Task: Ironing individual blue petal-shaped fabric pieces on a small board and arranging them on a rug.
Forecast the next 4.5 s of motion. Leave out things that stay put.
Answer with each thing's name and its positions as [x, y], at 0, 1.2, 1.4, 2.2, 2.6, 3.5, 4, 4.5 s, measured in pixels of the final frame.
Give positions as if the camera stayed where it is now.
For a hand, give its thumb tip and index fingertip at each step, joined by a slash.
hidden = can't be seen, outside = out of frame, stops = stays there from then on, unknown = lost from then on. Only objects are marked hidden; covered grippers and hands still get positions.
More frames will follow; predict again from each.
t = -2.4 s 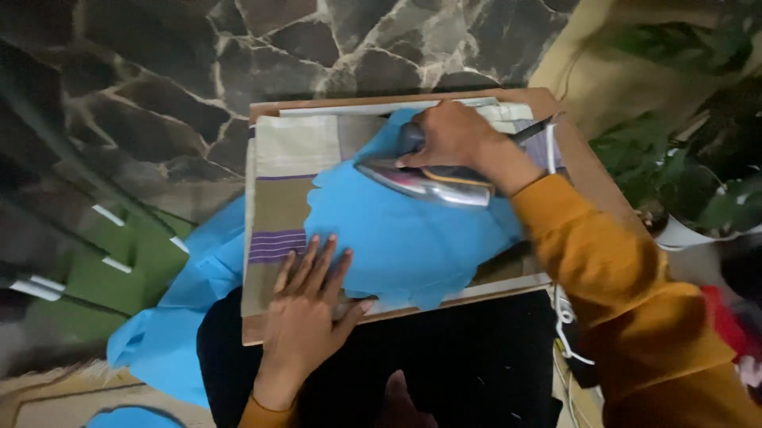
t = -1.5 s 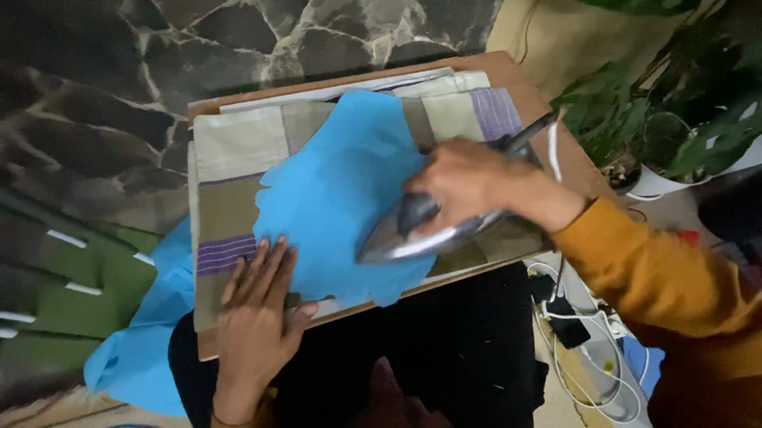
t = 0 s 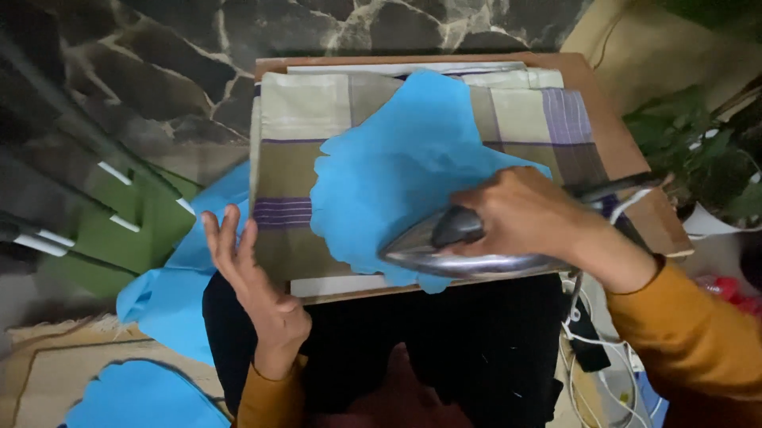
clothes iron: [476, 244] [392, 171] [403, 167] [511, 190] [494, 230] [405, 137] [519, 157] [556, 124]
left hand: [286, 301]/[251, 218] [377, 283]/[363, 236] [371, 279]/[358, 236] [373, 273]/[354, 230] [367, 275]/[348, 227] [367, 276]/[349, 232] stops
right hand: [451, 249]/[463, 216] [359, 154]/[392, 127] [369, 145]/[394, 122] [497, 189]/[506, 166] [469, 233]/[490, 207] [377, 121]/[406, 92] [495, 134]/[531, 114] [537, 91]/[580, 75]

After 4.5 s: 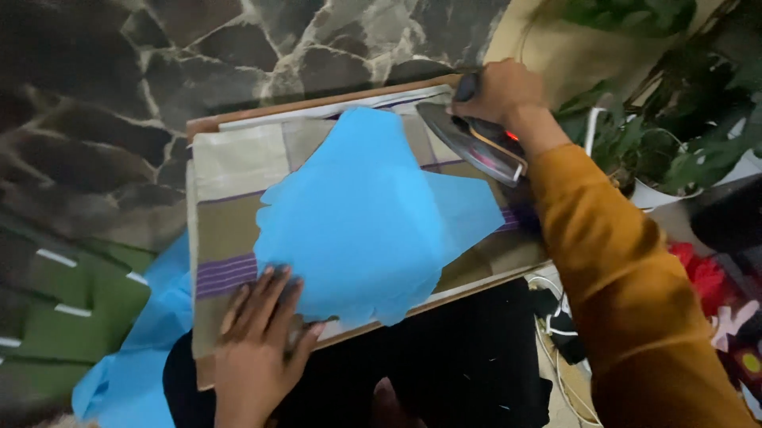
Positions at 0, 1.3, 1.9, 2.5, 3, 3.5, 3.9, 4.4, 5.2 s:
clothes iron: [482, 137] [499, 128] [499, 128] hidden hidden hidden hidden hidden hidden
blue fabric petal: [363, 238] [367, 228] [262, 289] outside outside outside outside outside outside
left hand: [320, 325]/[298, 284] [322, 317]/[299, 279] [226, 393]/[273, 352] outside outside outside outside outside outside
right hand: [455, 112]/[489, 91] [446, 179]/[447, 168] [337, 324]/[328, 307] outside outside outside outside outside outside

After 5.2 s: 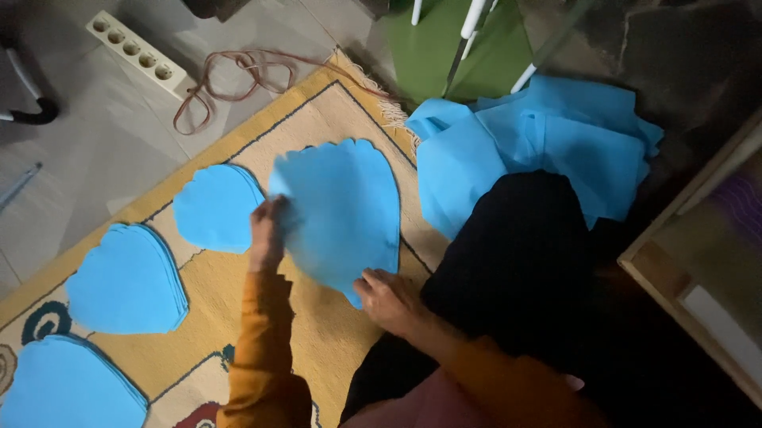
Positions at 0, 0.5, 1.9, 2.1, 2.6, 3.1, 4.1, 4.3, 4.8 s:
blue fabric petal: [327, 220] [338, 209] [380, 224] [381, 219] [383, 223] [388, 218] [396, 222] [391, 223] outside
left hand: [281, 193]/[286, 204] [333, 142]/[336, 154] [340, 220]/[342, 188] [329, 221]/[322, 192] [319, 226]/[310, 198] [321, 218]/[316, 191] [321, 221]/[314, 194] [322, 222]/[315, 197] [350, 235]/[343, 205]
right hand: [365, 282]/[365, 291] [363, 290]/[380, 278] [385, 247]/[406, 220] [382, 263]/[381, 230] [380, 264]/[384, 231] [384, 263]/[390, 229] [384, 260]/[391, 228] [382, 264]/[391, 228] [359, 274]/[362, 247]

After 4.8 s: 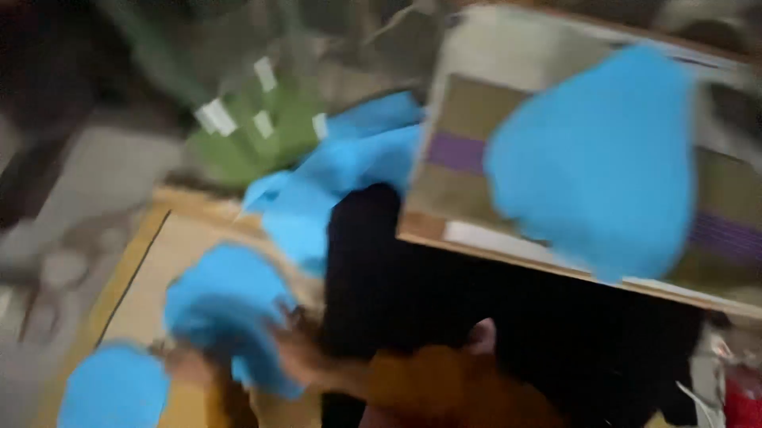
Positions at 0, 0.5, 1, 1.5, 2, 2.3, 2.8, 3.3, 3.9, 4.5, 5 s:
clothes iron: hidden outside outside outside [701, 184] [729, 219] outside [753, 195] [704, 142] [736, 104] outside
left hand: [260, 319]/[238, 297] [416, 253]/[404, 219] [608, 261]/[623, 229] [564, 248]/[563, 219] [558, 246]/[541, 212] [564, 244]/[536, 213] [561, 240]/[537, 211] [645, 265]/[654, 222] [643, 257]/[651, 218] [692, 220]/[676, 158] [691, 214]/[681, 150]
right hand: [279, 349]/[269, 323] outside outside outside [648, 163]/[679, 136] [672, 206]/[693, 176] outside [720, 180]/[739, 147] [656, 118]/[693, 101] [710, 72]/[760, 57] outside

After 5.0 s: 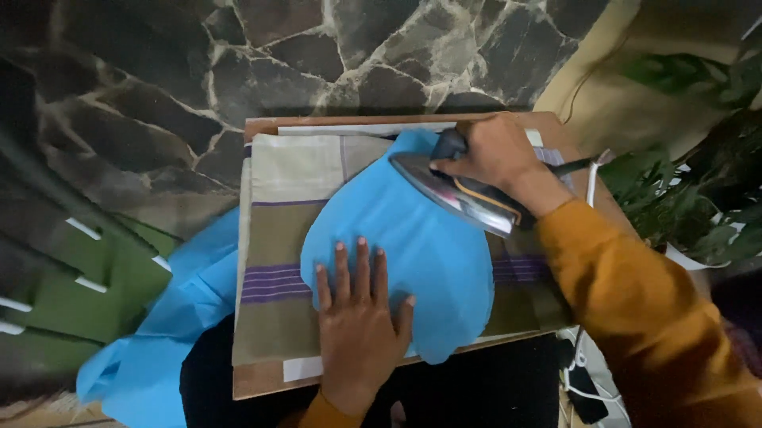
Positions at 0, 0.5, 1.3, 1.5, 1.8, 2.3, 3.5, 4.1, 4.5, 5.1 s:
clothes iron: [458, 184] [473, 141] [397, 209] [415, 214] [498, 193] [521, 184] [662, 183] [662, 183] [662, 183] [545, 183]
blue fabric petal: [399, 250] [399, 250] [399, 250] [399, 250] [399, 250] [398, 252] [427, 288] [444, 148] [432, 245] [380, 275]
left hand: [411, 299]/[378, 252] [404, 303]/[371, 258] [340, 284]/[306, 242] [340, 285]/[307, 241] [342, 285]/[308, 242] [317, 254]/[291, 253] [292, 280]/[287, 250] [266, 145]/[283, 117] [336, 320]/[352, 309] [347, 330]/[352, 321]
right hand: [439, 163]/[469, 146] [442, 117]/[469, 100] [355, 184]/[378, 156] [371, 185]/[388, 161] [453, 161]/[486, 149] [486, 145]/[513, 137] [504, 187]/[500, 167] [553, 138]/[542, 124] [525, 224]/[505, 188] [524, 146]/[545, 129]

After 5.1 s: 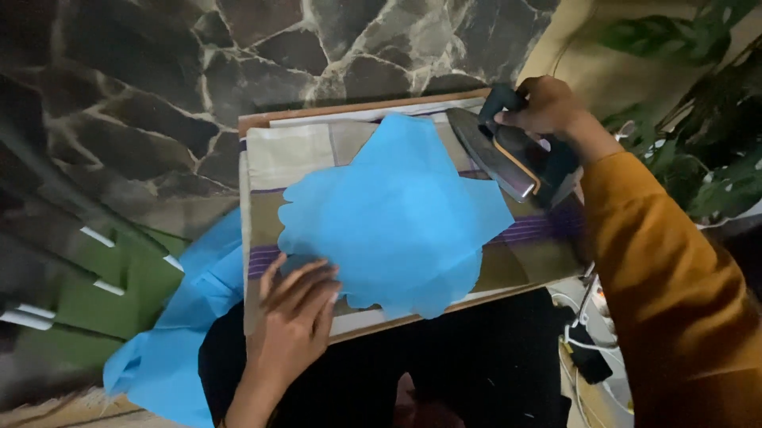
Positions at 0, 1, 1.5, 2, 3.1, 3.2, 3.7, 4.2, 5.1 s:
clothes iron: [512, 149] [306, 217] [323, 280] [387, 250] [361, 202] [381, 192] [462, 172] [424, 238] [419, 249]
left hand: [334, 298]/[338, 290] [330, 334]/[319, 312] [303, 348]/[284, 338] [327, 334]/[307, 295] [345, 259]/[317, 229] [346, 258]/[319, 228] [344, 258]/[316, 226] [314, 259]/[304, 224] [289, 258]/[271, 232]
right hand: [505, 119]/[525, 101] [303, 203]/[328, 178] [367, 277]/[373, 254] [423, 248]/[422, 220] [358, 182]/[390, 159] [372, 170]/[402, 149] [450, 167]/[469, 142] [427, 250]/[439, 225] [413, 273]/[422, 240]

